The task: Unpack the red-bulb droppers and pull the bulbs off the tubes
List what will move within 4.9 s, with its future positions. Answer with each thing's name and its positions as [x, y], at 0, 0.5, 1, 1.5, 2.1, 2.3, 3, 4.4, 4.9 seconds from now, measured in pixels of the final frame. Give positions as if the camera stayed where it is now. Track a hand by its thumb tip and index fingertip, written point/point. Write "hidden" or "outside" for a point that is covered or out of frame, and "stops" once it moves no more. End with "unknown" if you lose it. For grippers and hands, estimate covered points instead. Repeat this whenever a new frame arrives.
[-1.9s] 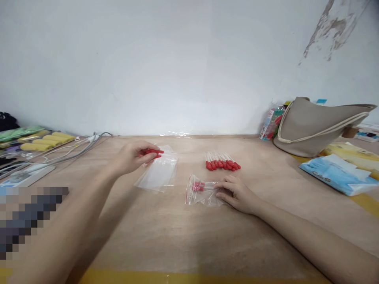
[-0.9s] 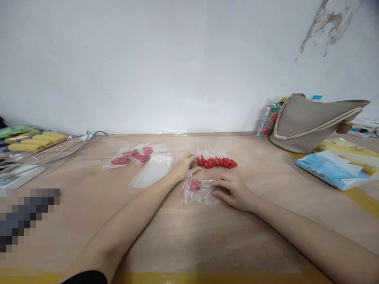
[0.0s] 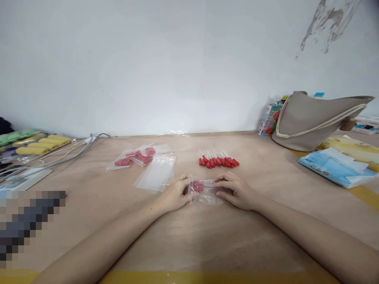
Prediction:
clear zip bag: [205, 192] [204, 192] [204, 186] [203, 188] [203, 189] [202, 193] [201, 195] [150, 177] [150, 177]
clear zip bag: [137, 153] [137, 153] [137, 153] [137, 153] [137, 153] [137, 153] [137, 153] [139, 144] [215, 192]
bunch of red-bulb droppers: [198, 186] [191, 182] [169, 155] [193, 154] [197, 160] stops
left hand: [197, 193]/[199, 187] [192, 187]/[193, 179] [168, 154]/[168, 151] [193, 158]/[195, 157] [196, 163]/[196, 155] [193, 172]/[198, 168] [192, 202]/[193, 179] [127, 139]/[129, 139] [201, 200]/[203, 200]
right hand: [219, 194]/[212, 188] [218, 194]/[212, 182] [218, 194]/[213, 184] [217, 194]/[212, 185] [218, 194]/[212, 187] [218, 196]/[211, 187] [223, 206]/[211, 185] [222, 201]/[213, 188] [222, 208]/[213, 179]

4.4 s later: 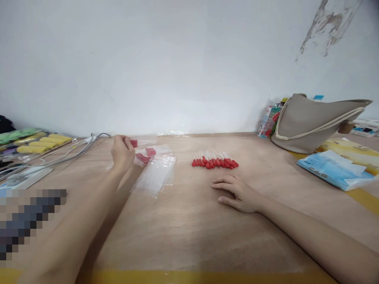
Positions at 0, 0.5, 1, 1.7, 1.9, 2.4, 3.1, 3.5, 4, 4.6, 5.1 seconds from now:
clear zip bag: [140, 144] [214, 192] [208, 196] [204, 199] [206, 201] [213, 204] [212, 204] [213, 202] [211, 197] [211, 193] [211, 192]
left hand: [128, 139]/[129, 139] [200, 200]/[202, 201] [192, 191]/[186, 176] [199, 195]/[192, 177] [200, 197]/[194, 178] [192, 194]/[201, 185] [194, 198]/[193, 206] [190, 197]/[201, 199] [199, 199]/[202, 189] [201, 197]/[204, 192] [198, 196]/[201, 191]
right hand: [221, 201]/[212, 188] [221, 209]/[213, 180] [221, 214]/[207, 189] [197, 192]/[186, 189] [197, 190]/[192, 191] [202, 189]/[200, 192] [203, 189]/[201, 194] [205, 185]/[201, 189] [220, 203]/[218, 193] [215, 192]/[217, 187] [215, 195]/[213, 189]

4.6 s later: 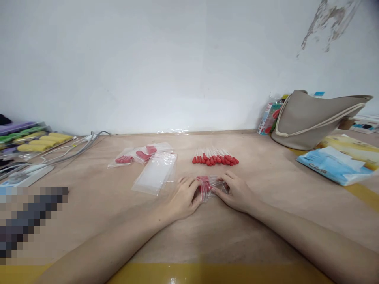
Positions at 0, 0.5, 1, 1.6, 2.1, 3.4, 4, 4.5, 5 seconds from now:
bunch of red-bulb droppers: [204, 185] [199, 185] [196, 182] [189, 179] [155, 146] [190, 158] stops
bunch of red-bulb droppers: hidden hidden hidden [200, 179] [200, 179] [200, 179] [200, 181] [195, 179] [168, 153]
left hand: [202, 193]/[204, 188] [199, 192]/[202, 187] [194, 187]/[198, 185] [189, 182]/[190, 183] [156, 148]/[156, 145] [192, 155]/[189, 154] [200, 186]/[200, 177] [196, 184]/[200, 178] [166, 154]/[167, 150]
right hand: [215, 188]/[217, 183] [216, 191]/[213, 185] [217, 192]/[217, 179] [217, 194]/[217, 180] stops

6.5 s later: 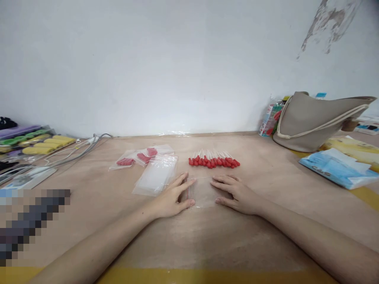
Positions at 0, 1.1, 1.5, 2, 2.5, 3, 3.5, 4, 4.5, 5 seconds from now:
clear zip bag: [204, 192] [148, 178] stops
clear zip bag: [159, 150] [159, 150] [159, 150] [156, 140] [205, 183] [210, 186] [213, 194] [214, 196] stops
left hand: [193, 202]/[196, 180] [149, 152]/[154, 147] [157, 152]/[147, 153] [147, 137]/[143, 132] [191, 176]/[188, 169] [201, 183]/[192, 174] [207, 191]/[197, 178] [203, 188]/[200, 179] [202, 189]/[208, 189] [200, 191]/[201, 198]
right hand: [217, 201]/[210, 183] [220, 195]/[213, 183] [219, 195]/[213, 183] [219, 195]/[213, 183] [226, 197]/[220, 172] [221, 190]/[214, 180] [205, 185]/[196, 187] [206, 188]/[202, 190] [207, 187]/[205, 190] [209, 185]/[206, 190]

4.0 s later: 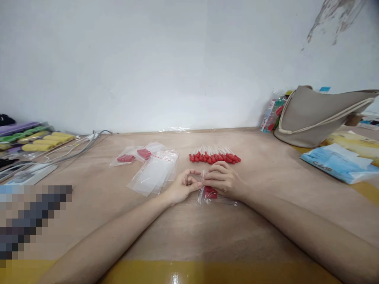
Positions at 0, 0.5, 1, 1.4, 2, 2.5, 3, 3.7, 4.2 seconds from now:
clear zip bag: [215, 192] [217, 193] [217, 192] [217, 191] [216, 188] [214, 184] [216, 184] [211, 182] [208, 181]
bunch of red-bulb droppers: hidden hidden hidden hidden hidden [207, 186] [204, 185] [194, 179] [176, 167]
left hand: [204, 183]/[201, 174] [202, 185]/[208, 185] [201, 187]/[202, 194] [194, 188]/[200, 191] [202, 188]/[205, 183] [203, 185]/[208, 183] [207, 189]/[208, 183] [196, 184]/[196, 182] [174, 170]/[177, 165]
right hand: [207, 184]/[203, 186] [208, 182]/[206, 185] [209, 180]/[207, 186] [209, 177]/[207, 179] [225, 200]/[224, 188] [224, 192]/[222, 184] [223, 190]/[221, 185] [223, 192]/[220, 184] [226, 189]/[222, 183]

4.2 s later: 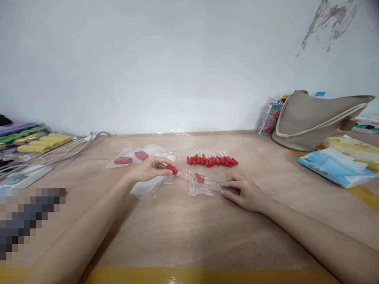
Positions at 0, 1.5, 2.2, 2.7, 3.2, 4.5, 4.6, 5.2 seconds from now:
clear zip bag: [205, 185] [206, 185] [207, 188] [204, 184] [204, 185] [163, 177] [149, 182] [148, 178]
clear zip bag of red-bulb droppers: [123, 160] [123, 160] [123, 160] [123, 160] [123, 160] [123, 160] [123, 160] [126, 146]
bunch of red-bulb droppers: [173, 170] [183, 160] stops
bunch of red-bulb droppers: [200, 178] [200, 178] [199, 185] [174, 168] [182, 157] [180, 159] stops
left hand: [171, 172]/[174, 168] [195, 186]/[195, 177] [201, 190]/[202, 186] [176, 170]/[176, 167] [183, 155]/[188, 154] [155, 164]/[164, 156] [148, 159]/[155, 160] [138, 160]/[146, 156]
right hand: [223, 192]/[219, 186] [222, 186]/[216, 180] [223, 187]/[218, 182] [222, 192]/[213, 183] [222, 192]/[214, 183] [202, 197]/[200, 191] stops

